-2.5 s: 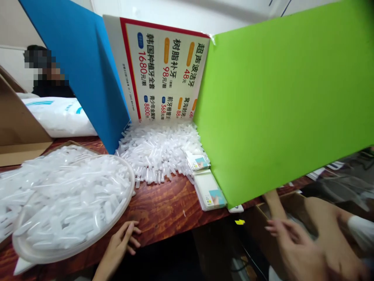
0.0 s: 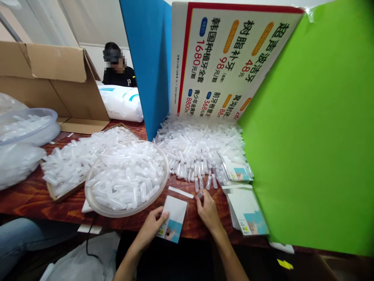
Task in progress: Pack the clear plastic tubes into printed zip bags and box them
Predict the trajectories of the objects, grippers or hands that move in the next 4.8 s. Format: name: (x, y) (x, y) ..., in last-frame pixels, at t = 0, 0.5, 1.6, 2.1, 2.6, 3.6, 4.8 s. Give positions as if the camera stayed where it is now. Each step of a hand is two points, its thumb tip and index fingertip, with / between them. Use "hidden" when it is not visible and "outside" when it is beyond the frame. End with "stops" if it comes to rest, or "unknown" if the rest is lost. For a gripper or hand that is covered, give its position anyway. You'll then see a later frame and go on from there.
printed zip bag: (174, 216) (172, 246) (166, 255) (165, 256) (167, 229) (154, 239) (168, 244)
clear plastic tube: (200, 195) (187, 214) hidden hidden hidden hidden hidden
left hand: (170, 211)/(171, 217) (172, 226)/(176, 235) (171, 225)/(174, 235) (171, 225)/(173, 237) (162, 216)/(168, 207) (146, 234)/(158, 217) (170, 258)/(175, 221)
right hand: (196, 196)/(197, 195) (189, 210)/(188, 202) (182, 214)/(182, 210) (179, 218)/(178, 217) (193, 188)/(192, 184) (143, 194)/(142, 190) (180, 228)/(181, 231)

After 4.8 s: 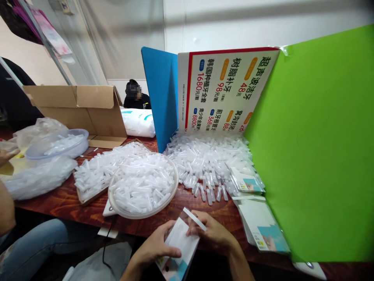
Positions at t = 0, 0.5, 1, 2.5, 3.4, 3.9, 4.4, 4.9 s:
printed zip bag: (180, 248) (216, 243) hidden hidden hidden hidden hidden hidden
printed zip bag: (262, 225) (262, 225) (262, 225) (187, 237) (179, 234) (175, 243) (164, 247) (185, 243)
left hand: (182, 260)/(186, 227) (197, 243)/(196, 215) (194, 224)/(195, 219) (186, 226)/(187, 234) (176, 223)/(173, 224) (168, 234)/(169, 232) (158, 239)/(158, 236) (185, 227)/(184, 229)
right hand: (190, 229)/(192, 234) (226, 239)/(222, 234) outside (210, 209)/(206, 209) (202, 201)/(198, 200) (179, 199)/(182, 205) (159, 195)/(157, 182) (206, 223)/(202, 221)

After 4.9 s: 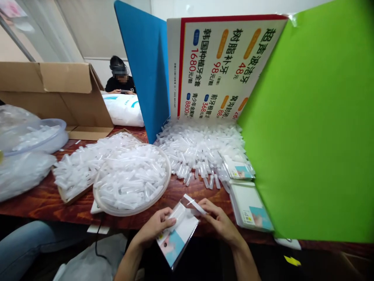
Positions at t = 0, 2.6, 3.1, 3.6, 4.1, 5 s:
printed zip bag: (251, 206) (256, 208) (173, 213) (171, 218) (193, 208) (173, 236)
clear plastic tube: hidden hidden hidden (202, 185) (223, 196) (191, 217)
left hand: (178, 220)/(177, 221) (176, 207)/(180, 211) (165, 205)/(166, 214) (165, 207)/(164, 216) (187, 202)/(184, 212) (171, 217)/(166, 226)
right hand: (199, 214)/(195, 212) (274, 226)/(268, 216) (187, 178)/(189, 176) (201, 185)/(201, 179) (225, 200)/(222, 194) (187, 228)/(188, 223)

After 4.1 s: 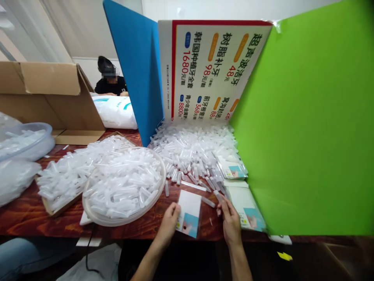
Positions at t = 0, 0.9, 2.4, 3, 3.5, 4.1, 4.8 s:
printed zip bag: (189, 212) (169, 242) (172, 230) (177, 235) (175, 235) (167, 242) (156, 252)
clear plastic tube: (219, 197) (188, 221) hidden hidden hidden hidden hidden
clear plastic tube: hidden hidden (194, 194) (182, 211) (179, 227) hidden hidden
left hand: (183, 206)/(181, 215) (166, 222)/(162, 232) (169, 218)/(171, 225) (175, 221)/(173, 230) (174, 221)/(173, 227) (171, 249)/(167, 222) (156, 252)/(161, 223)
right hand: (221, 201)/(218, 195) (183, 233)/(184, 227) (197, 192)/(198, 186) (186, 204)/(190, 200) (183, 210)/(184, 214) (160, 203)/(160, 211) (170, 187)/(173, 184)

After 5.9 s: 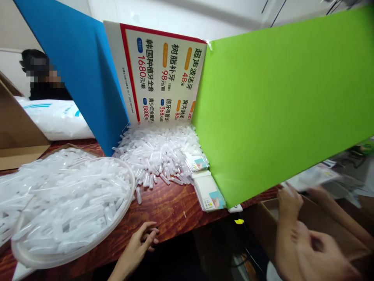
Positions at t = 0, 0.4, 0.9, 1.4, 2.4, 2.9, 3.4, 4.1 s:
printed zip bag: (209, 191) (209, 191) (189, 195) (143, 230) (141, 252) (140, 258) outside (134, 276)
left hand: (156, 230)/(158, 225) (156, 234)/(159, 229) (157, 216)/(167, 211) (137, 228)/(143, 231) (138, 245)/(142, 238) (137, 250)/(139, 242) outside/(115, 252) (137, 270)/(143, 248)
right hand: (294, 223)/(290, 230) (217, 209)/(210, 201) (196, 213)/(188, 205) (176, 183)/(174, 183) (161, 185)/(159, 184) (146, 223)/(143, 225) (85, 213)/(82, 212) (153, 223)/(155, 219)

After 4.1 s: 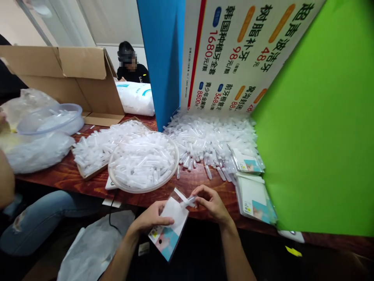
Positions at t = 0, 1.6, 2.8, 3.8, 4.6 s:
printed zip bag: (255, 199) (255, 199) (182, 191) (176, 208) (174, 215)
left hand: (175, 223)/(179, 212) (184, 194)/(183, 201) (185, 189)/(184, 189) (175, 202)/(181, 198) (174, 221)/(178, 202)
right hand: (193, 197)/(193, 195) (327, 257)/(322, 251) (209, 181)/(207, 178) (188, 166)/(189, 169) (183, 191)/(184, 200)

